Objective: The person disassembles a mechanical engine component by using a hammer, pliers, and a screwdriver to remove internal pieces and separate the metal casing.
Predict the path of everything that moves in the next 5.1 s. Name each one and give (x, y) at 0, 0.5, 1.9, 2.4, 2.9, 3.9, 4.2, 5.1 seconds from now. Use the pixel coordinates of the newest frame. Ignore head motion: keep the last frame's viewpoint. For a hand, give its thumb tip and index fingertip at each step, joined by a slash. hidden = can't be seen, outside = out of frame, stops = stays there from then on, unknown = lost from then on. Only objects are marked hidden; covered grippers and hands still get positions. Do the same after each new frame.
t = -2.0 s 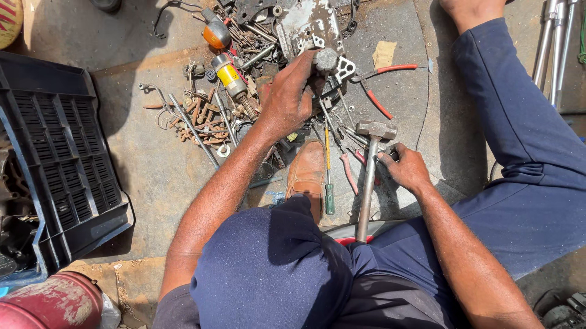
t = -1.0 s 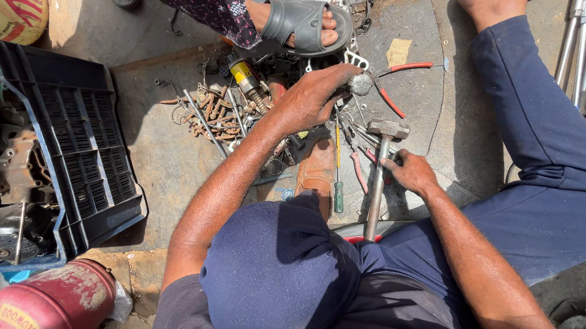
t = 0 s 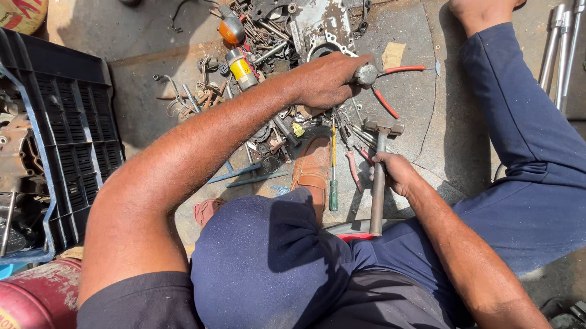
steel sledge hammer: (380, 164) (381, 155) (442, 181) (422, 194) (445, 170) (484, 209) (490, 216) (433, 154)
long steel chisel: (353, 86) (362, 78) (374, 62) (358, 68) (382, 72) (343, 58) (340, 61) (371, 82)
left hand: (350, 90)/(368, 67) (397, 73)/(379, 69) (400, 46)/(391, 38) (384, 39)/(376, 56) (415, 64)/(400, 66) (366, 44)/(356, 51) (360, 48)/(354, 49) (400, 70)/(383, 76)
right hand: (376, 158)/(374, 161) (373, 143)/(373, 145) (435, 167)/(439, 171) (412, 181)/(414, 181) (429, 177)/(439, 178) (455, 207)/(465, 200) (459, 208)/(468, 200) (421, 167)/(433, 164)

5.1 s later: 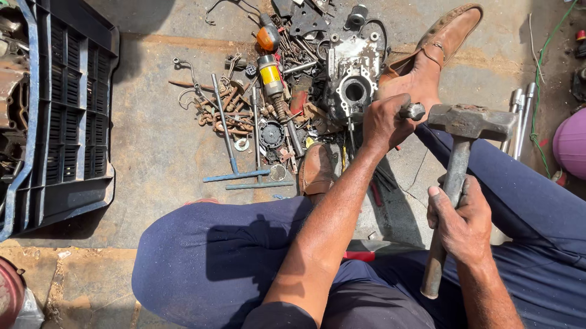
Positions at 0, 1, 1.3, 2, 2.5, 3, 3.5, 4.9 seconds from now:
steel sledge hammer: (455, 178) (475, 171) (457, 167) (583, 212) (442, 194) (411, 204) (406, 205) (423, 235)
long steel chisel: (389, 114) (406, 115) (398, 114) (393, 118) (383, 104) (296, 114) (315, 118) (335, 103)
left hand: (416, 110)/(400, 111) (428, 109)/(416, 112) (423, 111)/(409, 111) (407, 117)/(401, 113) (401, 97)/(393, 95) (311, 112)/(291, 94) (339, 109)/(325, 107) (353, 99)/(335, 86)
right hand: (434, 190)/(441, 189) (454, 183)/(459, 186) (436, 181)/(448, 180) (499, 187)/(511, 190) (425, 205)/(431, 208) (399, 201)/(402, 204) (391, 201)/(394, 204) (407, 232)/(410, 238)

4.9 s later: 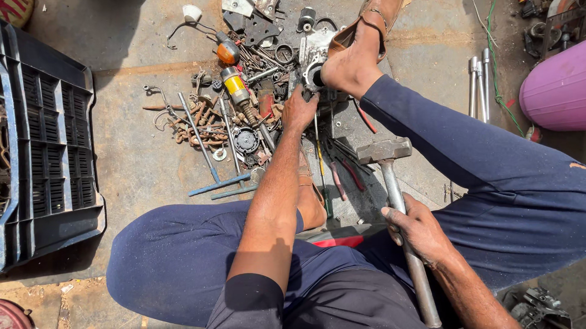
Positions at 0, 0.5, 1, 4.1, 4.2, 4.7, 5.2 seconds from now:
steel sledge hammer: (398, 208) (402, 206) (415, 201) hidden hidden (396, 182) (399, 185)
long steel chisel: (303, 102) (302, 101) (306, 141) (262, 99) (267, 101) (277, 116) (259, 78)
aluminium engine casing: (318, 62) (318, 62) (356, 72) (306, 66) (315, 68) stops
left hand: (319, 95)/(300, 86) (324, 98)/(299, 90) (357, 115)/(323, 99) (291, 84)/(270, 98) (288, 89)/(265, 97) (298, 102)/(281, 106) (279, 56)/(264, 69)
right hand: (382, 208)/(388, 214) (387, 207)/(393, 213) (400, 203)/(405, 209) unknown

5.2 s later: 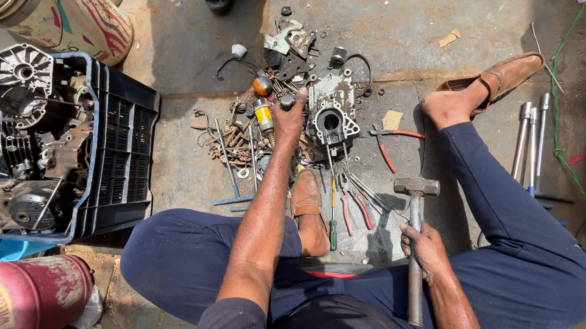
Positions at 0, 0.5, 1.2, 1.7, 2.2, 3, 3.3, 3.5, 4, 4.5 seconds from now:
steel sledge hammer: (416, 230) (415, 230) (428, 244) (478, 298) (461, 280) (467, 204) (473, 197) (466, 195) (526, 241) (441, 202)
long steel chisel: (287, 110) (312, 114) (328, 101) (337, 100) (340, 101) (383, 135) (378, 138) (378, 134) (367, 132) (367, 149)
left hand: (305, 92)/(296, 101) (331, 97)/(334, 107) (353, 87)/(328, 86) (358, 89)/(339, 90) (360, 91)/(343, 93) (401, 130)/(395, 129) (403, 134)/(396, 129) (395, 129)/(391, 119) (378, 125)/(376, 110) (401, 141)/(389, 141)
right hand: (402, 226)/(405, 230) (402, 226)/(404, 230) (412, 237)/(419, 244) (455, 293)/(457, 294) (440, 277)/(443, 279) (446, 211)/(451, 220) (445, 211)/(454, 213) (437, 212)/(449, 213) (445, 185)/(469, 188) (419, 220)/(440, 227)

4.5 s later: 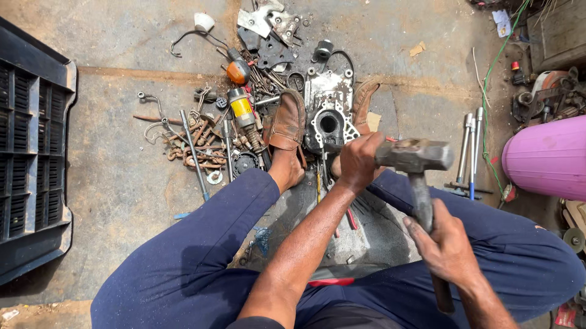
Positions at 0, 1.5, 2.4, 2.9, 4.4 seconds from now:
steel sledge hammer: (424, 203) (436, 203) outside (435, 227) (423, 218)
long steel chisel: (357, 152) (359, 151) (359, 151) (355, 149) (314, 154)
left hand: (393, 146)/(381, 146) (380, 146)/(369, 146) (373, 148)/(370, 147) (371, 141)/(369, 130) (334, 151)/(321, 152)
right hand: (405, 220)/(422, 225) (438, 206)/(424, 217) outside/(568, 266) (440, 225)/(422, 234) (426, 207)/(410, 221)

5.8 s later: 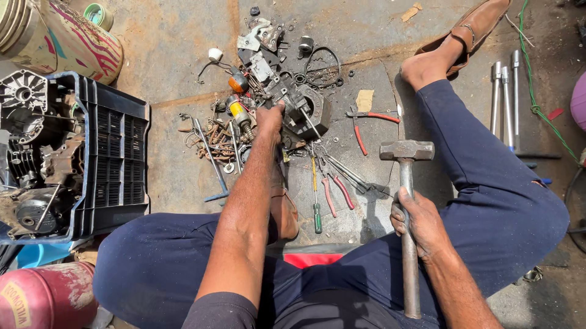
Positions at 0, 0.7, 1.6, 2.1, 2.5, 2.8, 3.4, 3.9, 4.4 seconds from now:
steel sledge hammer: (407, 203) (343, 133) (357, 120) (347, 154) (358, 149) (380, 164) (372, 158) stops
long steel chisel: (269, 117) (276, 102) (275, 108) (262, 121) (270, 123) (274, 132) stops
aluminium engine casing: (288, 99) (295, 101) (295, 101) (283, 102) (281, 103) (283, 99) (285, 107) (297, 107) (294, 110)
left hand: (284, 99)/(273, 107) (286, 83)/(281, 96) (285, 92)/(283, 102) (275, 100)/(263, 93) (275, 97)/(254, 84) (279, 92)/(263, 82) (279, 100)/(259, 94) (229, 200)/(226, 192) (238, 236)/(224, 219)
right hand: (403, 189)/(397, 204) (355, 134)/(360, 155) (368, 123)/(374, 146) (355, 153)/(361, 174) (366, 148)/(365, 167) (373, 161)/(381, 171) (309, 129)/(316, 135) (334, 132)/(335, 145) (326, 131)/(329, 145)

